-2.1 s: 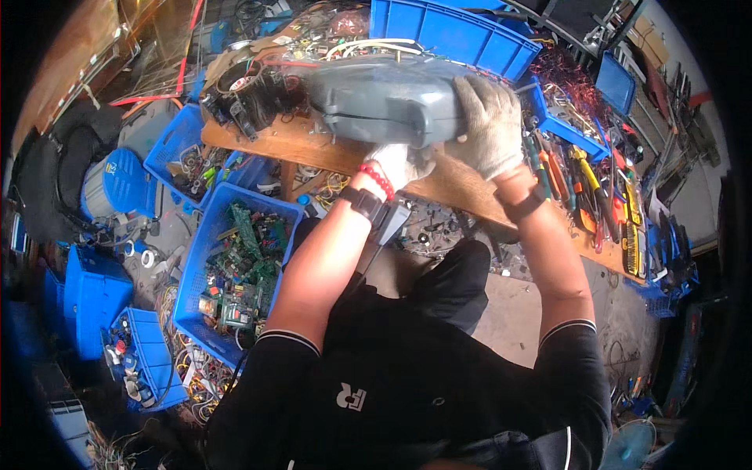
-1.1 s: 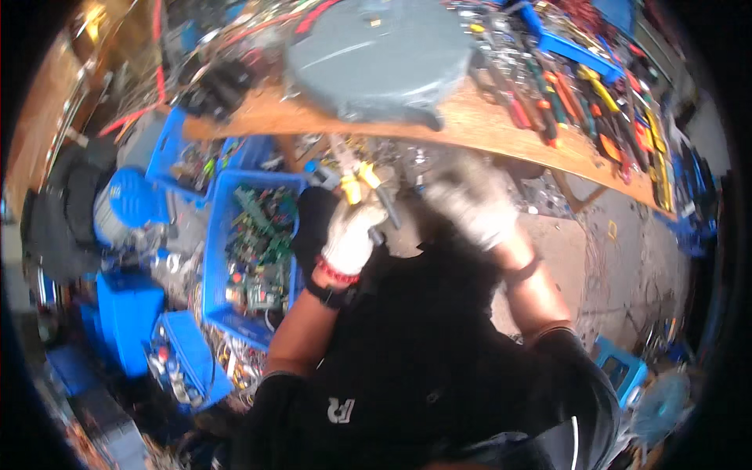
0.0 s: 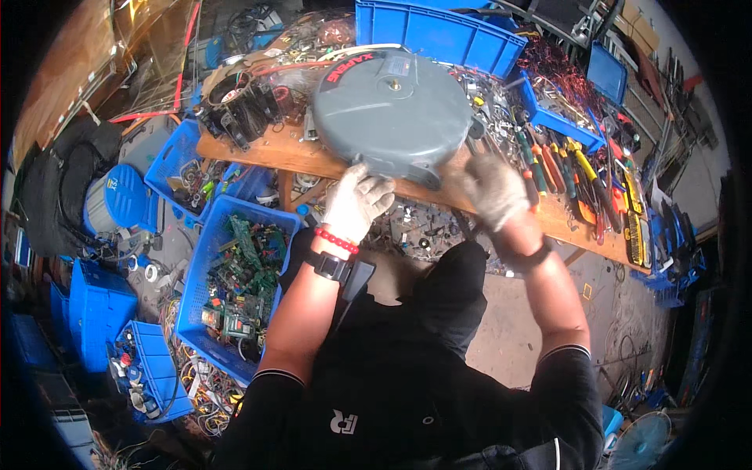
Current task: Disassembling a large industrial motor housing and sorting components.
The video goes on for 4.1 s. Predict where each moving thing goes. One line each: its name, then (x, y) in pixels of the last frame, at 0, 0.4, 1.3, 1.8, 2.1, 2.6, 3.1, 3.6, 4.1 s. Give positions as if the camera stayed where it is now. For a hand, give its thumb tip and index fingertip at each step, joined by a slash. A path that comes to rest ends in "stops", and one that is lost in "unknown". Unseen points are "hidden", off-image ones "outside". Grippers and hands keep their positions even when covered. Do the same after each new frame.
gray round housing cover: (391, 108) (401, 105) (555, 53) (665, 273) (619, 373) (516, 351) (524, 234) hidden hidden
perforated metal reel with red hose in housing base: (397, 172) (404, 170) (388, 112) (385, 105) stops
left hand: (356, 166)/(370, 170) (392, 164)/(387, 161) (378, 168)/(373, 163) (358, 155)/(362, 154) (353, 147)/(360, 153) (342, 137)/(350, 143) (342, 137)/(347, 141) (337, 137)/(345, 141) (348, 153)/(353, 155)
right hand: (458, 174)/(472, 176) (439, 163)/(446, 151) (613, 153)/(599, 167) (669, 323)/(649, 324) (620, 397)/(604, 405) (517, 357)/(512, 353) (524, 240)/(506, 232) (472, 326)/(463, 330) (519, 306)/(512, 311)

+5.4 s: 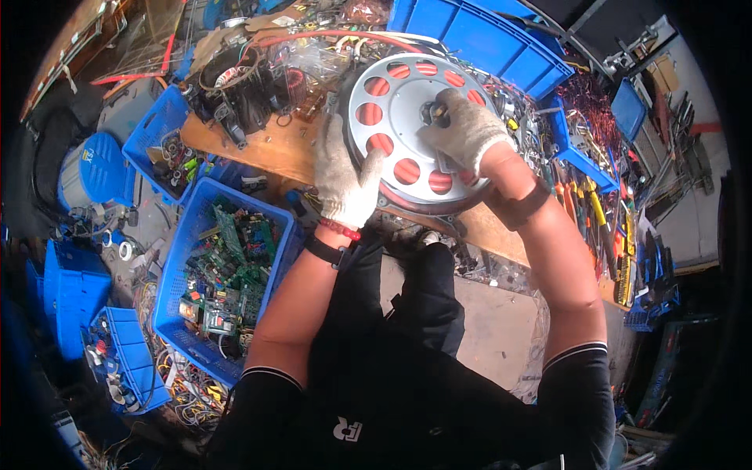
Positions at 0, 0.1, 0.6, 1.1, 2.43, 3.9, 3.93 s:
flat shiny metal bracket: (435, 114) (434, 113) (491, 87) (532, 164) (486, 258) (484, 265) (483, 266)
left hand: (382, 152)/(337, 118) (383, 151)/(339, 118) (379, 148)/(341, 112) (366, 147)/(343, 116) (461, 265)/(462, 253) (457, 260)/(465, 250) (456, 260)/(464, 251)
right hand: (425, 134)/(442, 106) (431, 133)/(441, 105) (471, 104)/(485, 73) (558, 140)/(539, 131) (500, 265)/(488, 262) (501, 285)/(501, 262) (502, 283)/(500, 262)

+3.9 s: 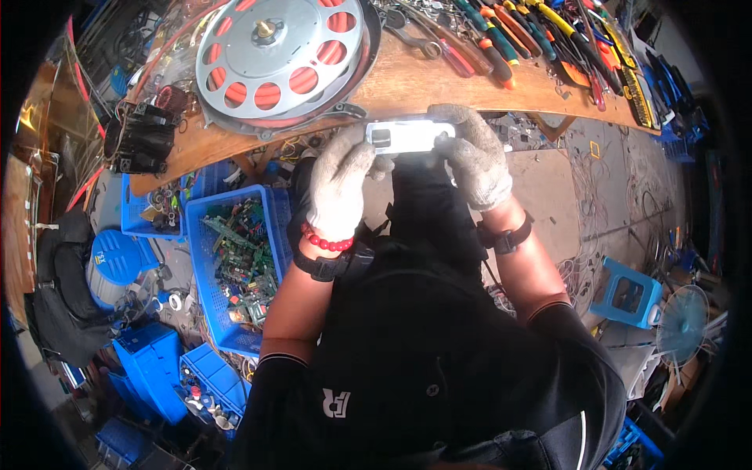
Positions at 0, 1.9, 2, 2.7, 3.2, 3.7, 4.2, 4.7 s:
flat shiny metal bracket: (410, 136) (530, 22) (531, 15) outside outside hidden hidden hidden
left hand: (367, 146)/(380, 131) (375, 175)/(377, 169) (372, 176)/(375, 170) (328, 198)/(329, 191) (340, 197)/(344, 189) (323, 207)/(324, 198) (322, 207)/(325, 199) (315, 212)/(317, 203)
right hand: (446, 144)/(432, 122) (535, 51)/(529, 60) (543, 39)/(538, 49) outside outside outside outside outside

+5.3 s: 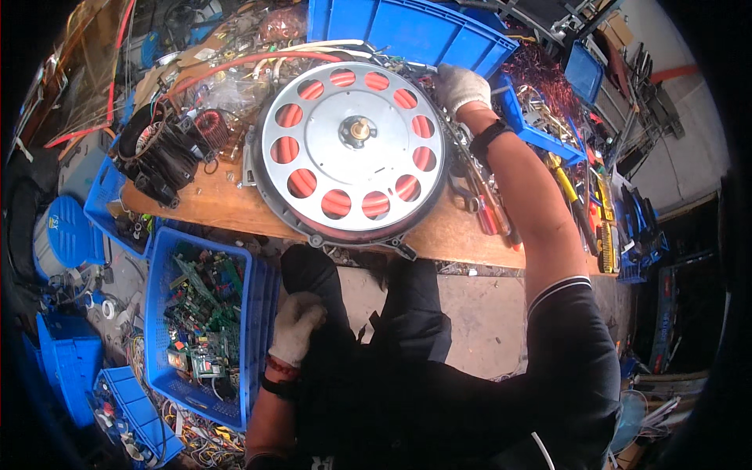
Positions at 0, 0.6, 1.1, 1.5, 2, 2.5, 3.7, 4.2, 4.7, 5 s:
flat shiny metal bracket: hidden (441, 283) (389, 273) (374, 273) (313, 223) (306, 219) (308, 237) (373, 292) (407, 320) (400, 315)
long screwdriver with brown handle: (470, 169) (470, 169) (470, 169) (474, 167) (462, 265) (422, 293) (536, 170) (488, 171) hidden hidden
left hand: (318, 311)/(318, 302) (428, 292)/(431, 269) (381, 291)/(387, 268) (365, 292)/(373, 267) (317, 257)/(307, 210) (310, 260)/(302, 213) (308, 270)/(303, 223) (359, 303)/(365, 278) (391, 315)/(407, 306) (370, 314)/(373, 303)
right hand: (436, 77)/(443, 78) (472, 286)/(467, 274) (481, 195)/(489, 189) (478, 185)/(491, 180) (502, 295)/(507, 277) (469, 319)/(471, 302) (517, 250)/(517, 249) (494, 179)/(496, 159) (421, 323)/(421, 303) (423, 332)/(415, 334)

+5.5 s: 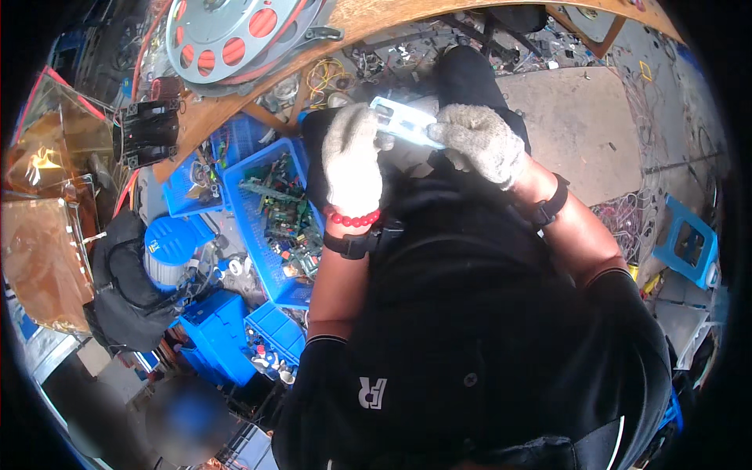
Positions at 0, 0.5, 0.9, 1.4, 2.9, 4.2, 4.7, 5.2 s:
flat shiny metal bracket: (408, 122) (399, 119) (397, 124) (390, 124) (687, 156) (656, 152) (570, 190) hidden
left hand: (367, 124)/(367, 108) (378, 123)/(371, 103) (373, 123)/(372, 111) (401, 136)/(398, 119) unknown
right hand: (434, 133)/(426, 134) (431, 133)/(422, 136) (442, 141)/(423, 133) (432, 147)/(418, 145) (695, 174)/(686, 175) (666, 164)/(660, 158) (586, 189)/(582, 187) unknown

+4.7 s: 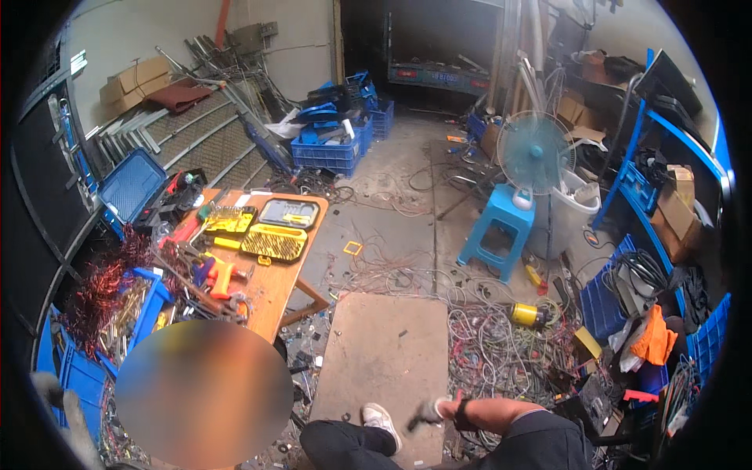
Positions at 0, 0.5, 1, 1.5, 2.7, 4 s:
right hand: (420, 407)/(420, 404) (409, 216)/(413, 208) (383, 296)/(382, 285) (348, 452)/(345, 438) outside outside

